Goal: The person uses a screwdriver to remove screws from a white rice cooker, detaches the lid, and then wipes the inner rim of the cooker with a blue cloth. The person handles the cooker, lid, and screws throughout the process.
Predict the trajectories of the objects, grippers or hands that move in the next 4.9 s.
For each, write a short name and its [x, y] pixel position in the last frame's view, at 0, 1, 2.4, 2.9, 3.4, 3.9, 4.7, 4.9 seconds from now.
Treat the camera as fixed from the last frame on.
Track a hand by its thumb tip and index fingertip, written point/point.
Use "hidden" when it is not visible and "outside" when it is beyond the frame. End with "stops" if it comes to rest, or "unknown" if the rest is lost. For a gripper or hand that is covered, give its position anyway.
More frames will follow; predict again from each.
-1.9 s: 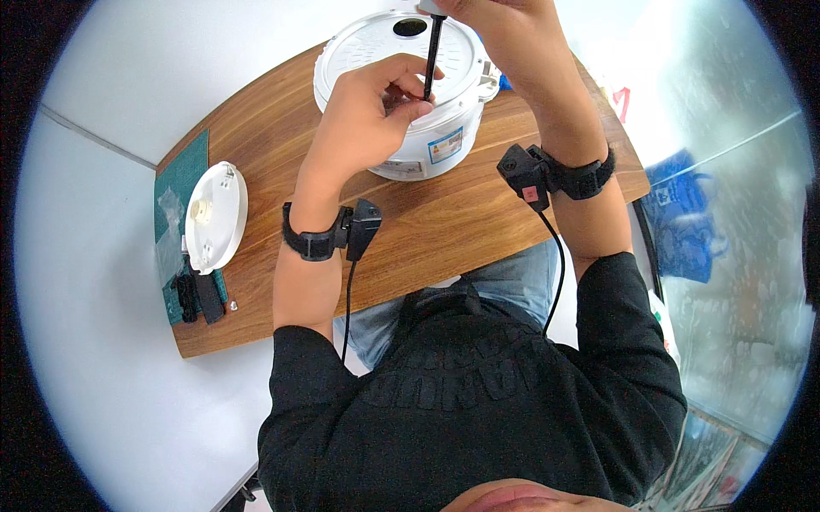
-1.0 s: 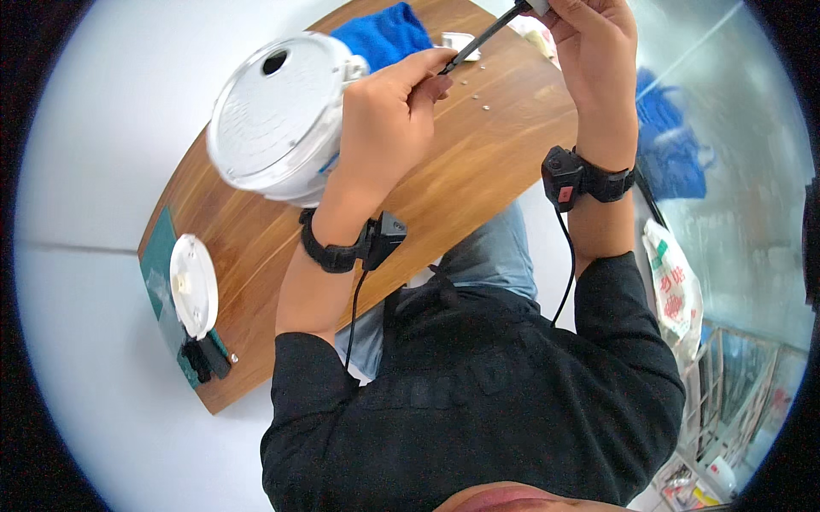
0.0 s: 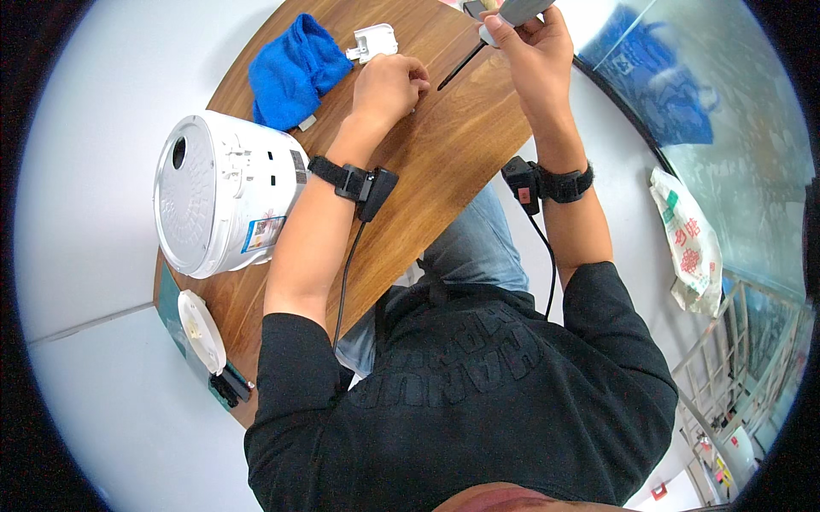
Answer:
gray-handled screwdriver: [492, 35] [228, 230] [148, 201] [143, 220] [142, 226] [139, 222] [153, 203] [141, 210]
left hand: [422, 83]/[421, 77] [208, 275]/[170, 264] [225, 213]/[221, 192] [225, 214]/[221, 195] [215, 206]/[212, 200] stops
right hand: [492, 20]/outside [235, 253]/[197, 205] [100, 210]/[93, 146] [108, 238]/[89, 171] [119, 254]/[93, 187] [104, 237]/[92, 170] [114, 224]/[100, 152] [96, 225]/[86, 151]

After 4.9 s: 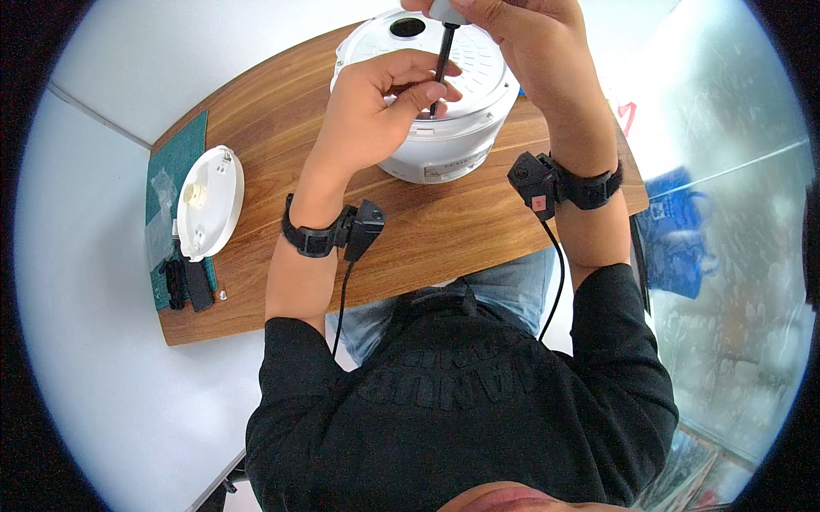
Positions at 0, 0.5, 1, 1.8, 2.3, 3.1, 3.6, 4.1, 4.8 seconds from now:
round silver inner lid with vent hole: [425, 54] [425, 54] [425, 54] [425, 54] [425, 54] [425, 54] [425, 54] [425, 54] [436, 70]
gray-handled screwdriver: [450, 20] [455, 20] [464, 20] [539, 31] [657, 153] [625, 165] [566, 158] [464, 153] [544, 93]
small silver screw: hidden hidden [433, 111] [471, 103] [584, 158] [568, 170] [571, 172] [577, 176] [577, 176]
left hand: [456, 93]/[451, 78] [451, 97]/[451, 84] [434, 116]/[441, 85] [461, 105]/[477, 81] [566, 161]/[568, 149] [554, 166]/[559, 157] [444, 177]/[452, 165] [369, 122]/[364, 55] [440, 166]/[414, 117]
right hand: outside outside outside outside [674, 140]/[678, 133] [636, 153]/[639, 147] [554, 149]/[565, 110] [439, 181]/[449, 112] [535, 77]/[526, 33]

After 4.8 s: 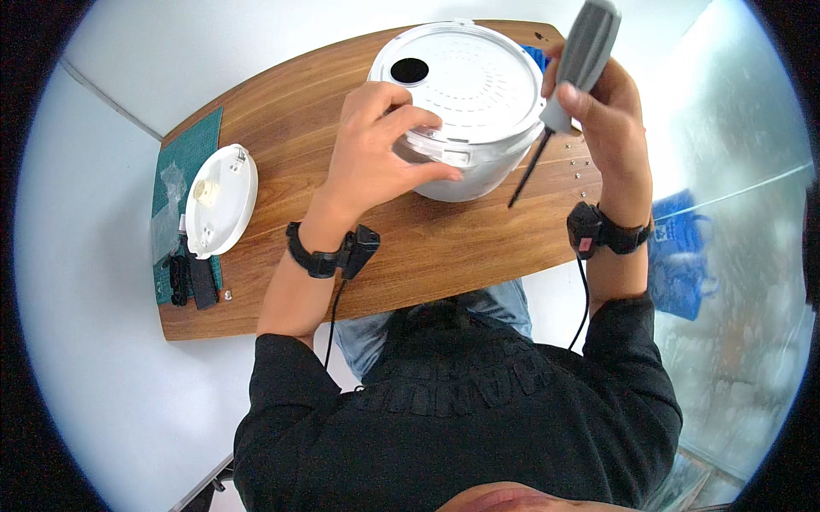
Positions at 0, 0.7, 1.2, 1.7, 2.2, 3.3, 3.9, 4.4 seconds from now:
gray-handled screwdriver: [559, 113] [514, 53] [496, 57] [473, 56] [490, 51] [479, 45] [499, 51] [628, 96]
small silver screw: hidden hidden hidden hidden hidden hidden [454, 128] [517, 149]
left hand: [454, 177]/[432, 128] [471, 117]/[479, 104] [463, 104]/[481, 86] [470, 107]/[451, 104] [468, 108]/[469, 97] [465, 108]/[458, 97] [448, 129]/[467, 101] [510, 150]/[535, 121]
right hand: [552, 97]/[544, 53] outside [453, 33]/outside [439, 38]/outside [447, 22]/outside [456, 25]/outside [457, 9]/outside [628, 47]/[632, 7]

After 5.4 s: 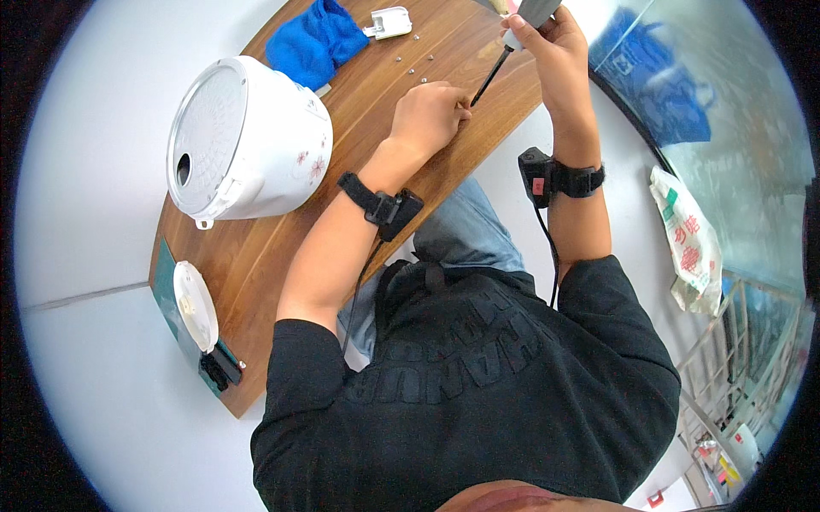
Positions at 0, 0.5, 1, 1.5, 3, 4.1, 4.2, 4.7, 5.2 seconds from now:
round silver inner lid with vent hole: [209, 138] [209, 138] [209, 138] [209, 138] [195, 290] [213, 266] [218, 268] [223, 268] [209, 274]
gray-handled screwdriver: [514, 40] [389, 73] [383, 94] [384, 105] stops
left hand: [464, 110]/[464, 107] [368, 184]/[364, 154] [235, 215]/[219, 200] [228, 204]/[190, 186] [213, 321]/[203, 312] [242, 298]/[214, 289] [242, 298]/[204, 289] [244, 300]/[209, 289] [215, 269]/[179, 241]
right hand: [512, 16]/outside [382, 61]/[390, 29] [378, 85]/[398, 65] [339, 45]/[356, 17] [215, 293]/[203, 264] [253, 256]/[242, 232] [257, 253]/[246, 230] [268, 251]/[245, 230] [264, 268]/[226, 253]

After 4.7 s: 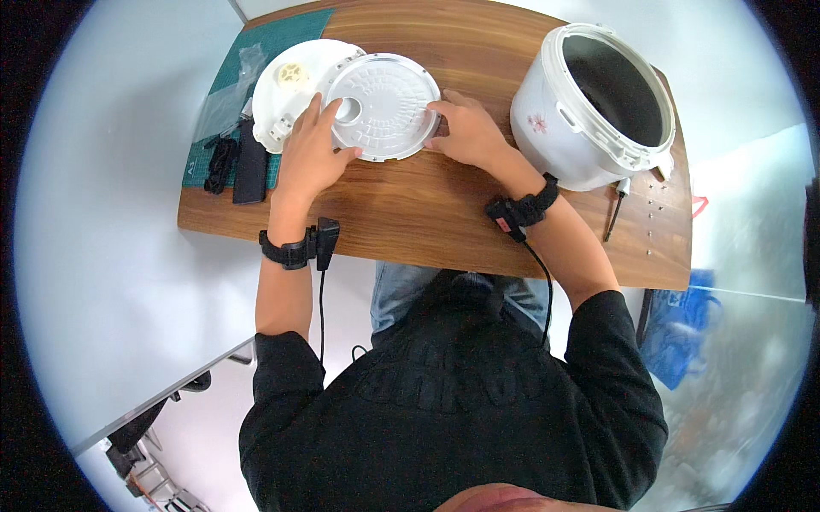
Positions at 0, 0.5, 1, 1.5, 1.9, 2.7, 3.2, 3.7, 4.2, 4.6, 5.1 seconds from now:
white rice cooker body: [589, 111] [589, 111] [603, 105] [583, 83] [561, 73] [584, 82] [584, 82] [584, 82] [564, 59] stops
blue cloth: [660, 126] [660, 126] [660, 126] [622, 99] [638, 59] [673, 142] [660, 186] [666, 176] [616, 122] [642, 117] [621, 118]
left hand: [354, 150]/[336, 101] [489, 130]/[491, 65] [611, 174]/[630, 139] [582, 149]/[597, 110] [554, 132]/[571, 97] [611, 196]/[606, 97] [618, 236]/[616, 188] [583, 135]/[591, 82] [552, 123]/[569, 107] [562, 138]/[570, 107] [552, 122]/[574, 107]
right hand: [429, 147]/[428, 109] [531, 194]/[528, 144] [648, 112]/[655, 107] [595, 93]/[619, 81] [622, 53]/[643, 34] [568, 187]/[649, 134] [578, 205]/[659, 154] [616, 179]/[657, 152] [584, 163]/[591, 113] [615, 150]/[624, 98] [596, 163]/[600, 104]

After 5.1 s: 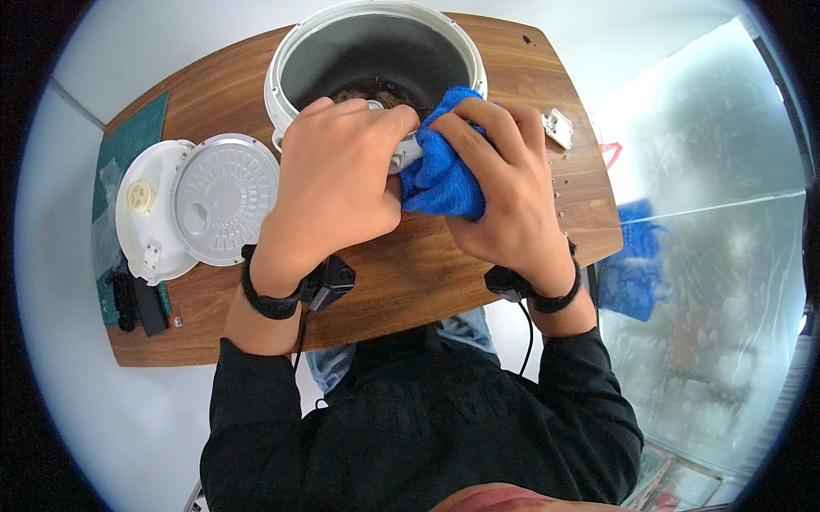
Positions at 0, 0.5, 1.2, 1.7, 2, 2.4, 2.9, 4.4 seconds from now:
blue cloth: [443, 160] [487, 125] [499, 100] [440, 144] [499, 97] [438, 152] [459, 164] [438, 177]
left hand: [382, 165]/[403, 138] [407, 176]/[407, 134] [409, 164]/[418, 104] [402, 162]/[420, 81] [400, 169]/[424, 83] [373, 163]/[422, 69] [404, 160]/[422, 120] [394, 153]/[407, 124]
right hand: [454, 192]/[432, 126] [500, 134]/[464, 97] [508, 108]/[470, 75] [456, 144]/[418, 119] [507, 106]/[471, 71] [452, 176]/[413, 126] [453, 183]/[439, 139] [449, 205]/[409, 155]

